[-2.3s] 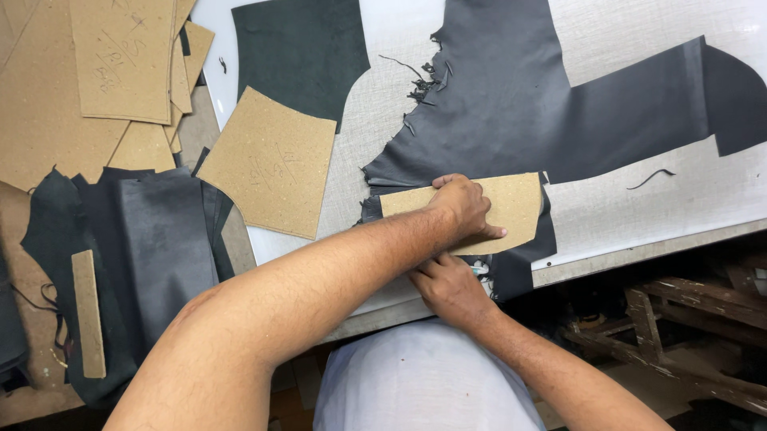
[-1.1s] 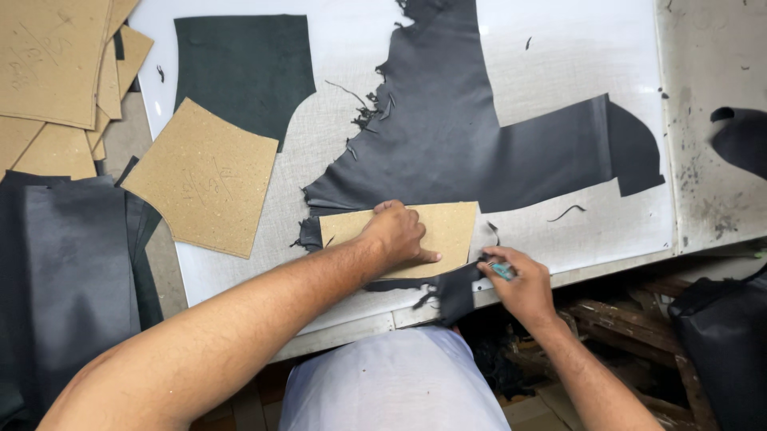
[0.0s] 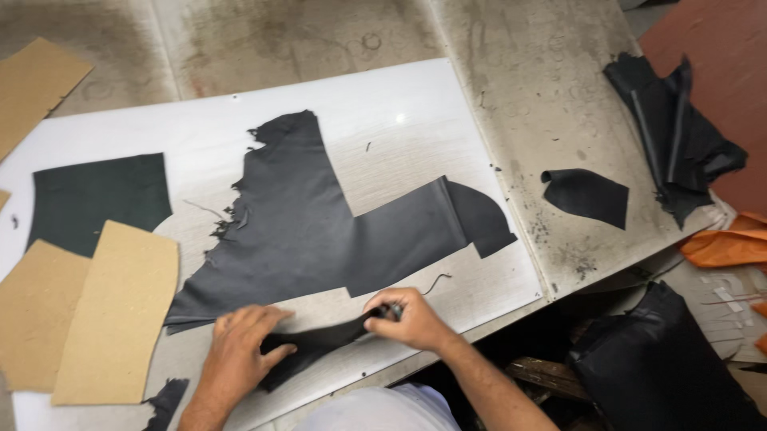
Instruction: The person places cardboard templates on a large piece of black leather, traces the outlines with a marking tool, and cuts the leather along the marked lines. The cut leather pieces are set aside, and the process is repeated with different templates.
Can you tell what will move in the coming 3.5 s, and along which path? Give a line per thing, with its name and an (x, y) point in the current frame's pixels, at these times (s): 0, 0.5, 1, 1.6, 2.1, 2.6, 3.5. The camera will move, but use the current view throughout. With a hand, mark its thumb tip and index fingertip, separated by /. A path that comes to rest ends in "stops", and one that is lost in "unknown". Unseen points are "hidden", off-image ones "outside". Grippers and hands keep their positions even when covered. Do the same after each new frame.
teal-handled cutting knife: (391, 311) (545, 209) (473, 246) (406, 244) hidden hidden (438, 267)
black leather panel: (321, 341) (336, 269) (337, 266) (346, 306) (204, 269) hidden hidden
black leather panel with green backing: (587, 195) (587, 195) (456, 216) (337, 270) (200, 307) outside outside
narrow ragged black leather scrap: (165, 403) (165, 403) (165, 403) (165, 403) (165, 403) (165, 403) (177, 307)
left hand: (295, 351)/(290, 305) (289, 293)/(265, 264) (350, 337)/(336, 303) (302, 299)/(257, 273) (153, 319)/(107, 316) outside (205, 299)/(180, 304)
right hand: (371, 318)/(367, 312) (532, 205)/(544, 190) (453, 245)/(452, 219) (392, 253)/(397, 222) unknown

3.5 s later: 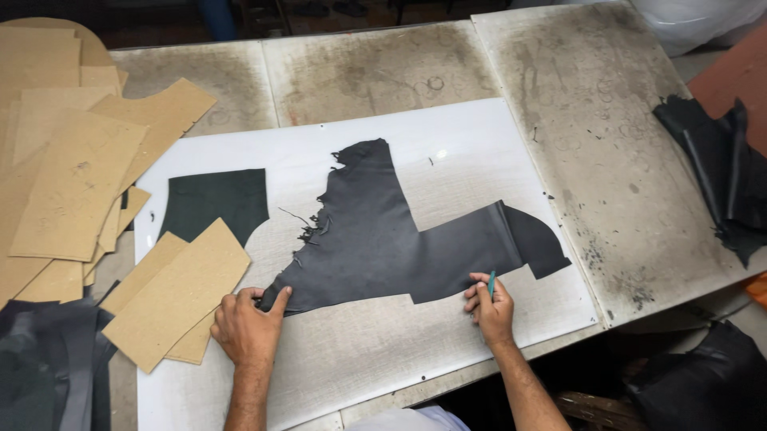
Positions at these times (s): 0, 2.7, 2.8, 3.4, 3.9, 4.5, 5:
wide oblong cardboard template: (78, 183) (60, 190) (80, 182) (368, 218) (471, 289) (475, 261) (468, 303)
teal-handled cutting knife: (491, 286) hidden hidden (575, 275) (553, 278) (555, 280) (557, 282)
large black leather hide: (372, 245) (391, 266) stops
narrow ragged black leather scrap: (268, 297) (252, 395) stops
left hand: (282, 297)/(260, 300) (131, 230)/(21, 221) (130, 233)/(26, 228) (360, 312)/(324, 269) (428, 350)/(417, 323) (416, 346)/(379, 325) (450, 331)/(431, 290)

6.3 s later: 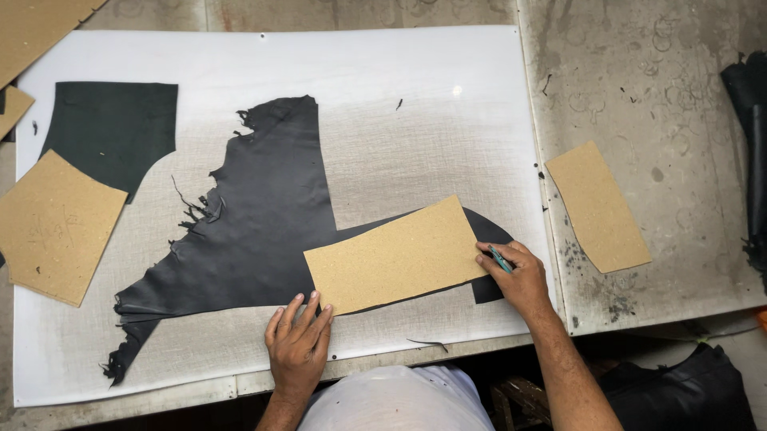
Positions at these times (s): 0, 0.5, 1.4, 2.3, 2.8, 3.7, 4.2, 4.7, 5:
wide oblong cardboard template: (395, 257) (395, 258) (408, 259) (410, 261) (405, 261) (409, 260) (404, 262) (402, 258) (415, 254)
teal-handled cutting knife: (500, 260) (501, 263) (481, 228) (359, 218) (497, 226) (330, 244) (405, 244) (479, 243) (346, 293)
left hand: (331, 323)/(329, 309) (327, 324)/(327, 309) (409, 298)/(397, 260) (412, 298)/(397, 261) (410, 300)/(396, 262) (410, 299)/(396, 268) (408, 298)/(395, 266) (378, 275)/(386, 263) (388, 241)/(426, 232)
right hand: (479, 262)/(480, 250) (477, 265)/(479, 253) (474, 242)/(473, 224) (362, 226)/(353, 216) (473, 231)/(477, 213) (342, 247)/(335, 239) (397, 235)/(380, 224) (474, 253)/(473, 234) (336, 291)/(338, 271)

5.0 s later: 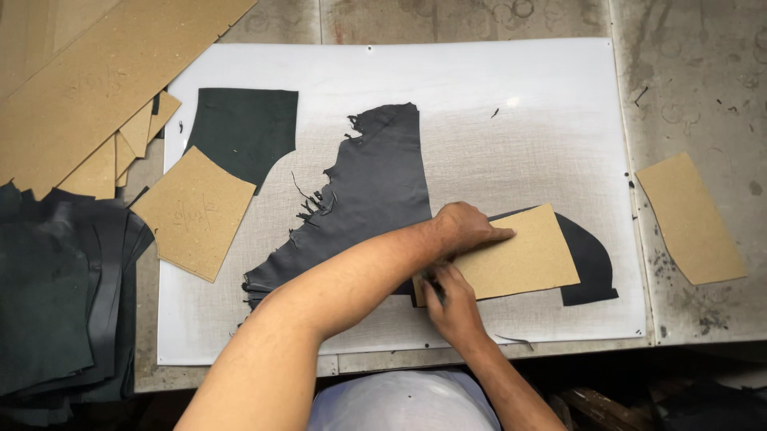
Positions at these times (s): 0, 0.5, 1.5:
left hand: (472, 241)/(508, 235) (461, 252)/(519, 238) (453, 253)/(514, 234)
right hand: (427, 285)/(429, 267) (421, 302)/(421, 283) (587, 287)/(573, 282)

